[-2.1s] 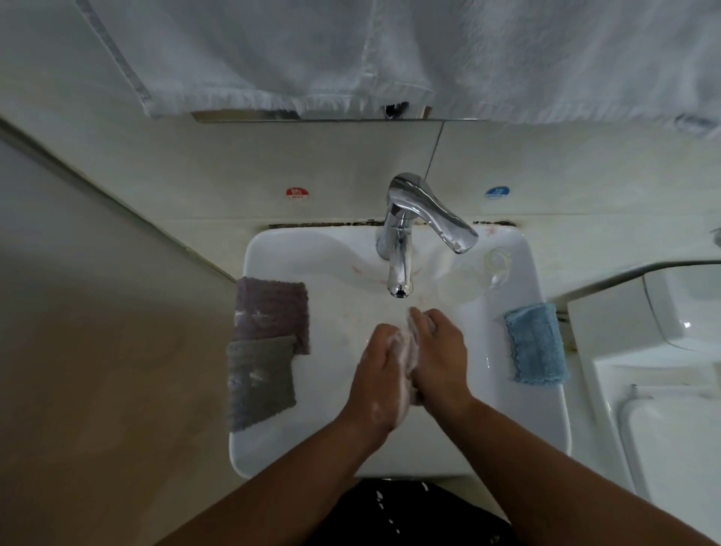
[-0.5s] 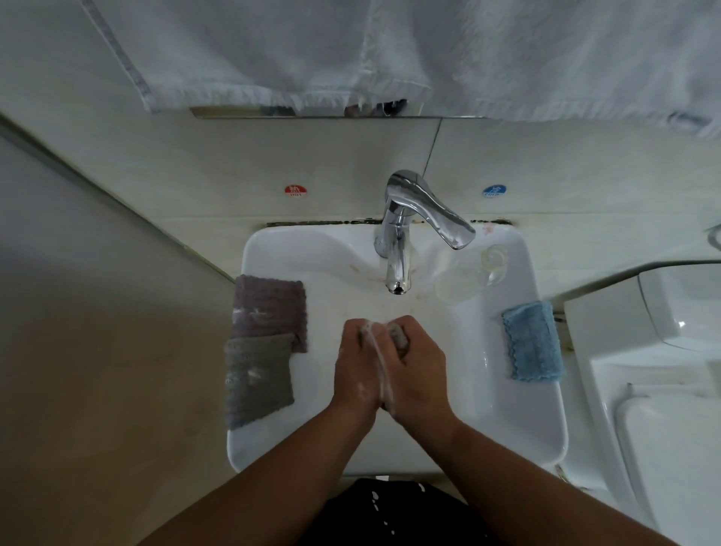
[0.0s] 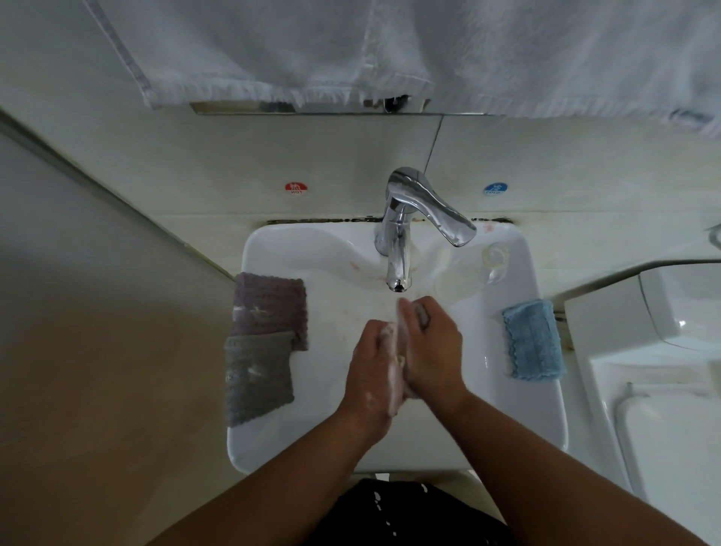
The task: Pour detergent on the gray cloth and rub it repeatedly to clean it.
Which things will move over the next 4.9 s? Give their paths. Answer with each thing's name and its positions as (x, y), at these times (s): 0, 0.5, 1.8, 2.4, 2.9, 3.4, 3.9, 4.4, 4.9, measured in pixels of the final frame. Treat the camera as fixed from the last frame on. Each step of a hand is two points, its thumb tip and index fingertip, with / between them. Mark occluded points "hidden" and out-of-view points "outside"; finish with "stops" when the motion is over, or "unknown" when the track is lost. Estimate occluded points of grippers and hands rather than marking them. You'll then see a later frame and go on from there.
small gray cloth: (406, 351) (401, 351) (390, 348) (391, 351) (397, 339) (409, 359) (384, 348) (404, 330) (414, 364)
left hand: (394, 329)/(404, 343) (395, 318)/(394, 333) (381, 317)/(387, 331) (381, 317)/(386, 323) (381, 330)/(387, 332) (401, 334)/(401, 337) (377, 318)/(378, 313) (392, 327)/(398, 326) (404, 330)/(409, 336)
right hand: (402, 300)/(410, 328) (403, 309)/(405, 343) (393, 311)/(391, 335) (394, 318)/(395, 342) (376, 322)/(387, 343) (404, 301)/(410, 331) (390, 322)/(388, 345) (392, 307)/(397, 330) (414, 298)/(417, 330)

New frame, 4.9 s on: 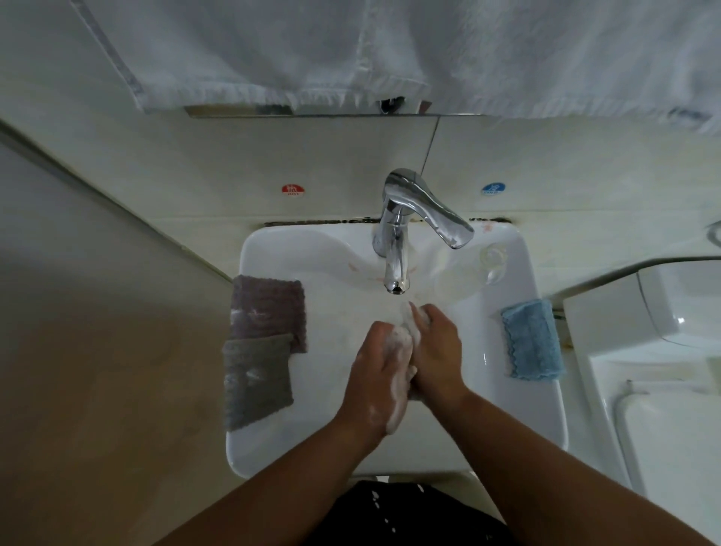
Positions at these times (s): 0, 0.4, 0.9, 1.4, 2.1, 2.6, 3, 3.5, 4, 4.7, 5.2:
small gray cloth: (412, 367) (406, 369) (389, 338) (413, 366) (403, 357) (399, 352) (378, 350) (401, 344) (398, 348) (439, 322) (436, 303)
chrome faucet lever handle: (430, 209) (430, 209) (430, 209) (430, 209) (430, 209) (430, 209) (430, 209) (430, 209) (430, 209) (429, 210) (423, 195)
left hand: (402, 332)/(407, 339) (404, 328)/(404, 340) (367, 316)/(383, 331) (408, 329)/(413, 344) (401, 325)/(404, 333) (390, 326)/(401, 342) (370, 323)/(383, 340) (392, 326)/(403, 340) (385, 325)/(401, 320) (433, 281)/(438, 287) (439, 259)/(427, 268)
right hand: (412, 300)/(416, 333) (403, 305)/(406, 336) (377, 319)/(382, 348) (413, 294)/(415, 326) (403, 295)/(409, 324) (414, 299)/(420, 321) (375, 317)/(382, 341) (401, 298)/(407, 324) (396, 315)/(405, 339) (426, 251)/(422, 266) (418, 223)/(426, 238)

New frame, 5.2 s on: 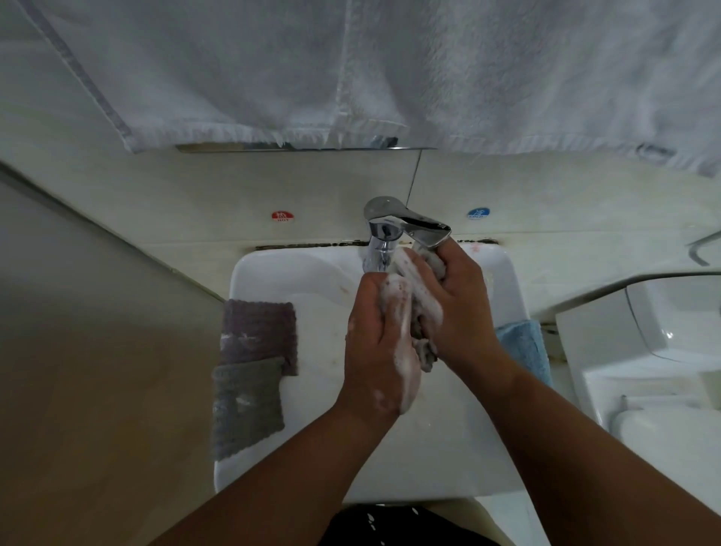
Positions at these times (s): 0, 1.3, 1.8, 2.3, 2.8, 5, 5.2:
small gray cloth: (421, 332) (401, 351) (396, 328) (377, 361) (376, 376) (374, 358) (394, 369)
left hand: (422, 291)/(413, 296) (393, 314)/(395, 327) (371, 296)/(377, 310) (391, 328)/(377, 336) (367, 329)/(371, 343) (362, 329)/(369, 332) (388, 341)/(392, 349)
right hand: (403, 252)/(410, 267) (404, 311)/(402, 322) (379, 313)/(382, 321) (370, 330)/(371, 343) (371, 338)/(379, 351) (365, 336)/(373, 351) (389, 328)/(392, 336)

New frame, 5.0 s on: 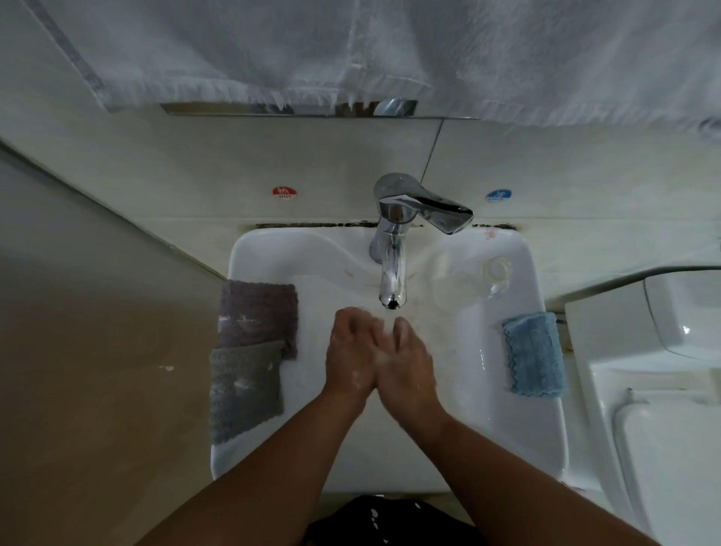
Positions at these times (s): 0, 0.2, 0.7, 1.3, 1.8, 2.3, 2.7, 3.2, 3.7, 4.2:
small gray cloth: (379, 347) (399, 359) (383, 346) (400, 359) (389, 339) (399, 356) (391, 353) (382, 355) (391, 360) (384, 332)
left hand: (367, 316)/(374, 319) (394, 330)/(398, 338) (369, 317)/(375, 321) (393, 325)/(391, 334) (372, 297)/(380, 303) (388, 319)/(390, 332) (377, 317)/(380, 329) (335, 329)/(338, 333) (385, 322)/(385, 326) (376, 316)/(375, 314)
right hand: (370, 324)/(378, 339) (395, 316)/(398, 324) (384, 323)/(383, 342) (406, 313)/(401, 322) (392, 312)/(388, 327) (399, 305)/(396, 312) (401, 306)/(397, 311) (422, 310)/(413, 329) (381, 326)/(378, 321) (376, 319)/(382, 340)

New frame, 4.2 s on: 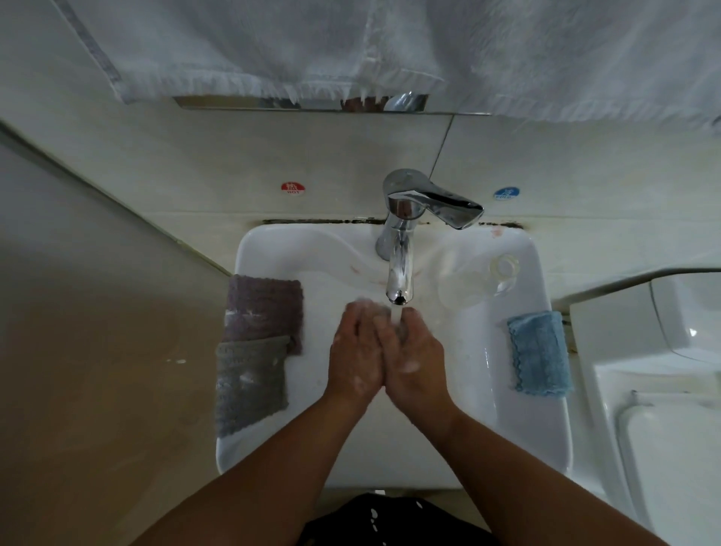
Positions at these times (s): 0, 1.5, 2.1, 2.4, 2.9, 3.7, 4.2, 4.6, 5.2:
small gray cloth: (390, 329) (405, 355) (392, 330) (394, 339) (392, 349) (392, 345) (388, 342) (390, 343) (394, 344)
left hand: (382, 313)/(381, 311) (399, 328)/(399, 336) (367, 319)/(380, 325) (378, 313)/(382, 318) (348, 324)/(351, 329) (373, 317)/(382, 316) (375, 317)/(382, 319) (373, 312)/(376, 313) (380, 313)/(386, 318)
right hand: (383, 315)/(388, 336) (406, 306)/(405, 313) (372, 318)/(383, 332) (396, 314)/(394, 325) (429, 309)/(425, 317) (405, 304)/(394, 309) (390, 309)/(389, 330) (380, 317)/(384, 332) (394, 312)/(392, 326)

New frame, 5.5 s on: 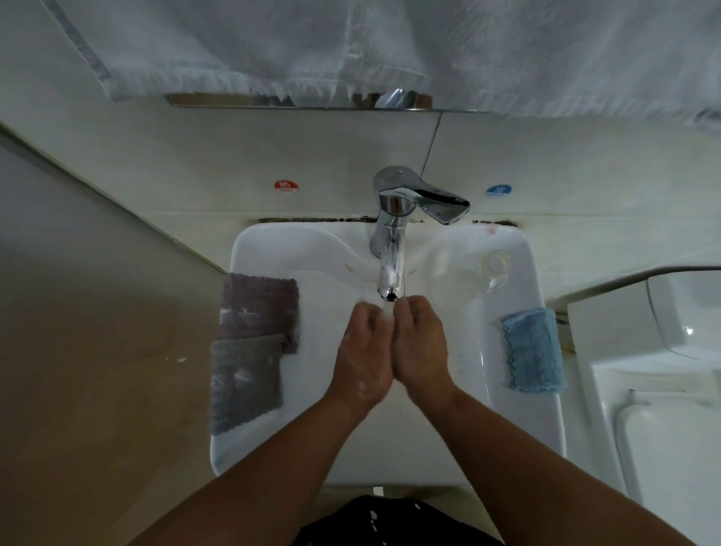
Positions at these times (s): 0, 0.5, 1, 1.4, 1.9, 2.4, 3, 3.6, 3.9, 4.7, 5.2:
small gray cloth: (386, 335) (385, 324) (382, 321) (380, 318) (392, 343) (385, 342) (389, 338) (383, 341) (381, 343) (385, 341) (389, 341)
left hand: (383, 313)/(388, 324) (363, 303)/(372, 307) (384, 306)/(388, 317) (361, 309)/(370, 308) (385, 311)/(390, 328) (361, 309)/(366, 321) (374, 313)/(385, 310) (363, 311)/(374, 311) (366, 307)/(376, 311) (353, 306)/(364, 315) (373, 297)/(386, 305)
right hand: (396, 301)/(392, 313) (368, 310)/(371, 320) (399, 301)/(392, 316) (366, 314)/(369, 328) (394, 302)/(393, 314) (410, 302)/(394, 316) (386, 307)/(394, 308) (363, 312)/(370, 324) (386, 310)/(382, 323) (418, 297)/(405, 308) (393, 296)/(391, 300)

